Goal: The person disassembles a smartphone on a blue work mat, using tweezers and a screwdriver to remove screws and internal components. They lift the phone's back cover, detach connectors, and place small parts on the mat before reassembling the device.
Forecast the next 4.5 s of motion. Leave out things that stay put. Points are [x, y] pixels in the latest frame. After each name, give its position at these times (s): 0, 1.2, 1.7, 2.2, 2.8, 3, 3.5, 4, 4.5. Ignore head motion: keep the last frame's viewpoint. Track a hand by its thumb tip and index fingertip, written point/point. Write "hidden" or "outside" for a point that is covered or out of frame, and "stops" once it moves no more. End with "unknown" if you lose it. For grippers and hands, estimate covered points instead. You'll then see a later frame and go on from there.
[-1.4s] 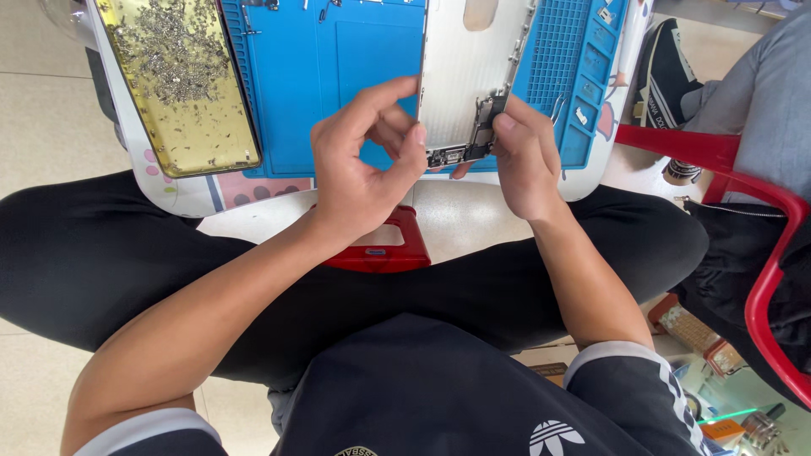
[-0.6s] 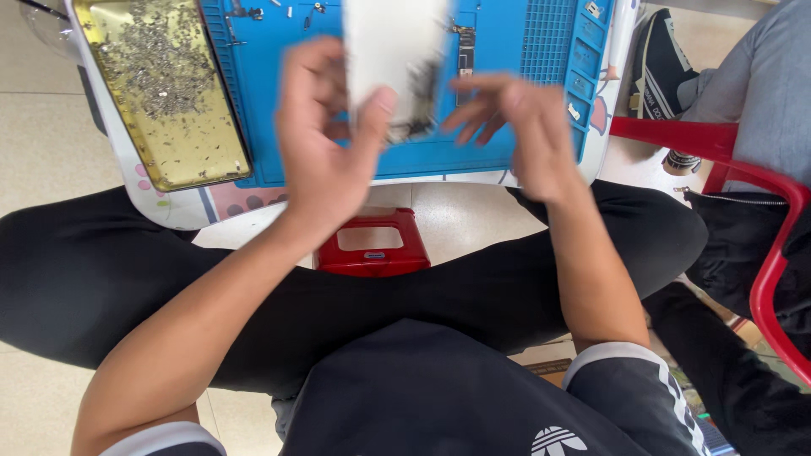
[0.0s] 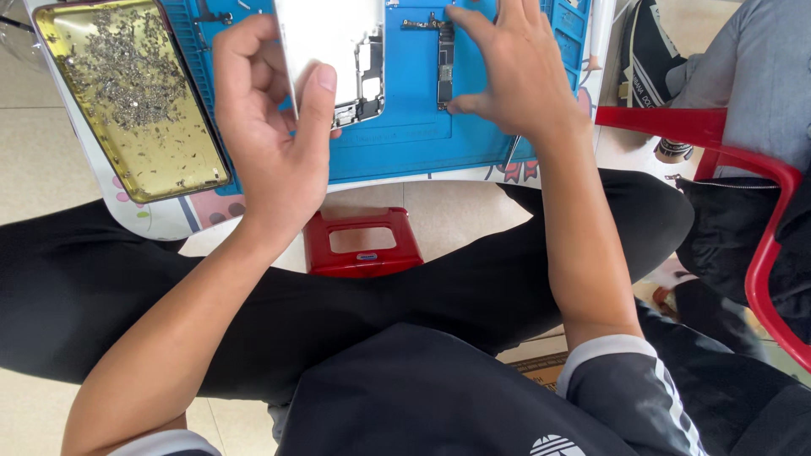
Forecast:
phone logic board: [445, 63] [423, 104] [419, 99] [419, 99] [419, 99] [419, 99] [419, 99] [418, 95] [437, 63]
left hand: [323, 75]/[283, 32] [288, 50]/[246, 12] [277, 36]/outside outside outside outside [222, 2]/outside [212, 20]/outside [314, 125]/[292, 92]
right hand: [446, 106]/[453, 14] [424, 69]/[418, 60] [457, 81]/[456, 82] [456, 81]/[460, 89] [468, 80]/[470, 82] [451, 83]/[467, 85] [462, 76]/[470, 79] [420, 136]/[427, 55] [463, 29]/[455, 21]

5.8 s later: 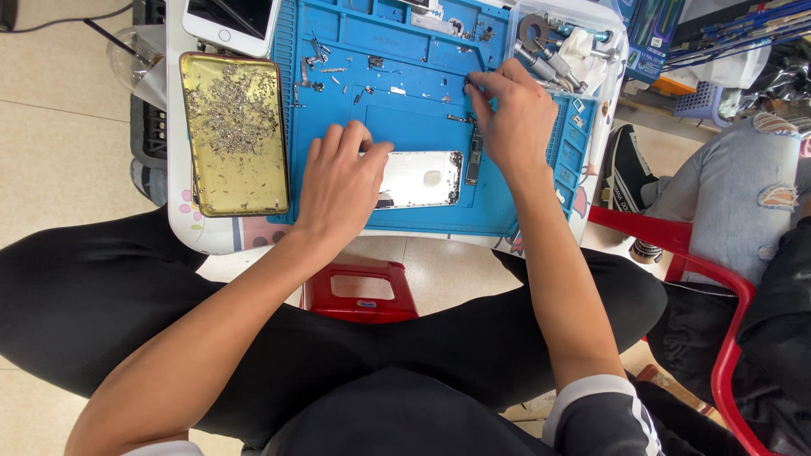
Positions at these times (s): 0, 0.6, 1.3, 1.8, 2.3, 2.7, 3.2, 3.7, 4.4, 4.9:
silver phone back housing: [405, 180] [423, 179] stops
curved metal tweezers: [528, 217] [528, 217] [528, 217] [528, 217] [528, 217] [528, 217] [528, 217] [528, 217] [528, 217] [562, 205]
small black camera module: [470, 81] [467, 85] [465, 153] [457, 155] [449, 154] [451, 154] [490, 98] [471, 84] stops
left hand: [372, 156]/[382, 154] [366, 149]/[387, 146] [445, 147]/[452, 133] [446, 155]/[453, 151] [438, 154]/[444, 153] [439, 158]/[443, 157] [448, 168]/[444, 172] [447, 167]/[447, 172] [446, 159]/[448, 159] [445, 148]/[445, 155]
right hand: [471, 85]/[471, 76] [469, 88]/[472, 90] [469, 153]/[477, 147] [456, 154]/[459, 150] [454, 157]/[452, 155] [455, 160]/[455, 157] [494, 96]/[491, 93] [475, 81]/[475, 78] [501, 74]/[506, 74] [544, 209]/[534, 193]

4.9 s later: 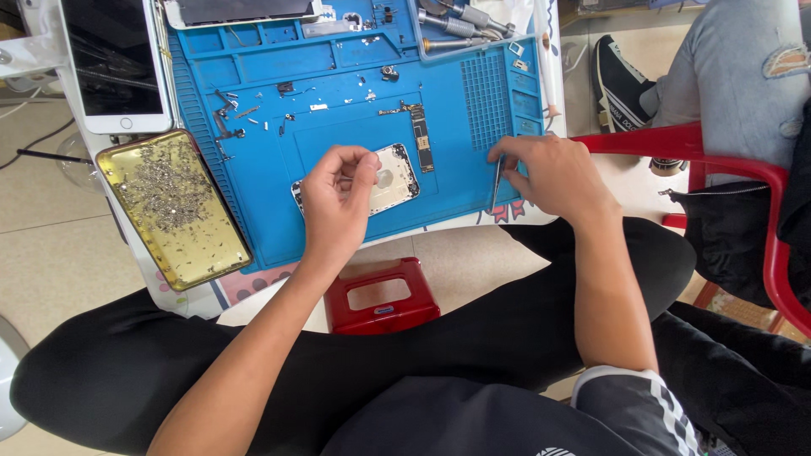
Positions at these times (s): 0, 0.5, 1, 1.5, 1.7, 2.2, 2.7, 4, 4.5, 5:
curved metal tweezers: [497, 180] [535, 129] [597, 70] [599, 93] [594, 98] [509, 140] [445, 200] [441, 90] [422, 85] [439, 82]
left hand: [371, 156]/[377, 162] [368, 151]/[374, 149] [363, 153]/[371, 147] [358, 154]/[370, 150] [359, 154]/[373, 149] [361, 155]/[379, 152] [369, 164]/[386, 159] [394, 185]/[382, 153] [392, 209]/[379, 164] [393, 209]/[380, 164]
right hand: [509, 174]/[494, 161] [518, 142]/[526, 136] [572, 83]/[576, 67] [596, 89]/[569, 82] [594, 92]/[565, 83] [469, 150]/[474, 133] [408, 180]/[407, 181] [415, 89]/[413, 90] [392, 85]/[388, 79] [406, 81]/[405, 77]

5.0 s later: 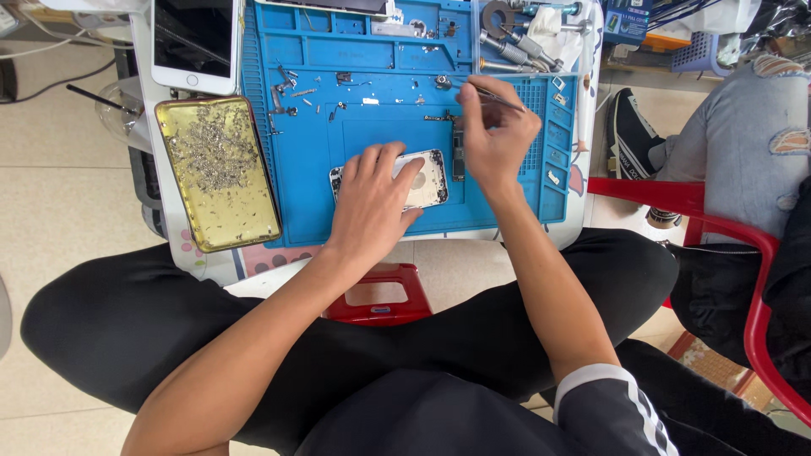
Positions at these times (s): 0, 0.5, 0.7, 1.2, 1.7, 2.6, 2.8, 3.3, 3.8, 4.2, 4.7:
curved metal tweezers: [489, 98] [485, 156] stops
left hand: [420, 209]/[417, 163] [407, 211]/[419, 167] [400, 212]/[408, 174] [399, 212]/[402, 173] [364, 125]/[346, 101] [324, 120]/[305, 86] [323, 121]/[304, 90] [323, 120]/[301, 91] [304, 110]/[312, 93] [305, 112]/[313, 97] [319, 98]/[309, 99]
right hand: [465, 90]/[462, 86] [494, 162]/[480, 150] [498, 162]/[481, 151] [496, 162]/[479, 148] [498, 164]/[478, 148] [493, 158]/[482, 149] stops

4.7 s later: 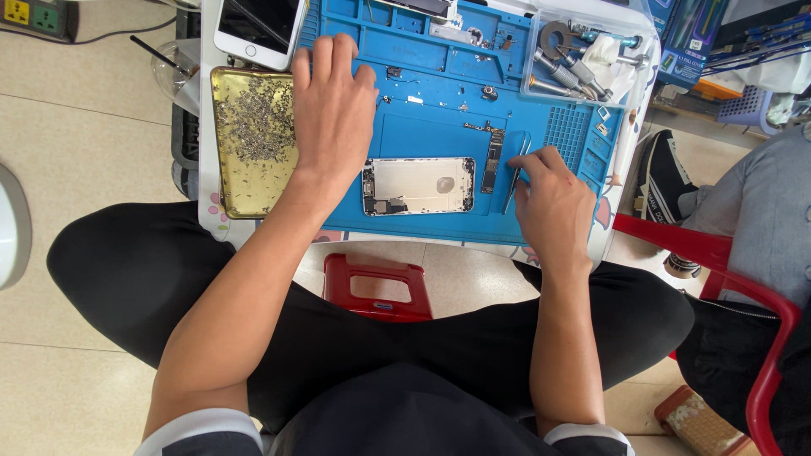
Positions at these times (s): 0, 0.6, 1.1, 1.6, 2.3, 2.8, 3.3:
curved metal tweezers: [516, 175] [516, 175] [519, 174] [569, 147] [485, 148] [532, 173] [516, 180]
tiny metal bracket: hidden hidden hidden hidden [452, 149] [471, 161] [459, 159]
left hand: [368, 87]/[359, 86] [353, 71]/[353, 78] [442, 162]/[453, 179] [457, 170]/[463, 184] [446, 144]/[454, 162] [437, 138]/[448, 156] [451, 145]/[463, 163]
right hand: [524, 178]/[513, 164] [524, 179]/[513, 165] [527, 181]/[514, 169] [550, 151]/[550, 152] [469, 147]/[477, 146] [510, 170]/[511, 165] [500, 179]/[502, 172]

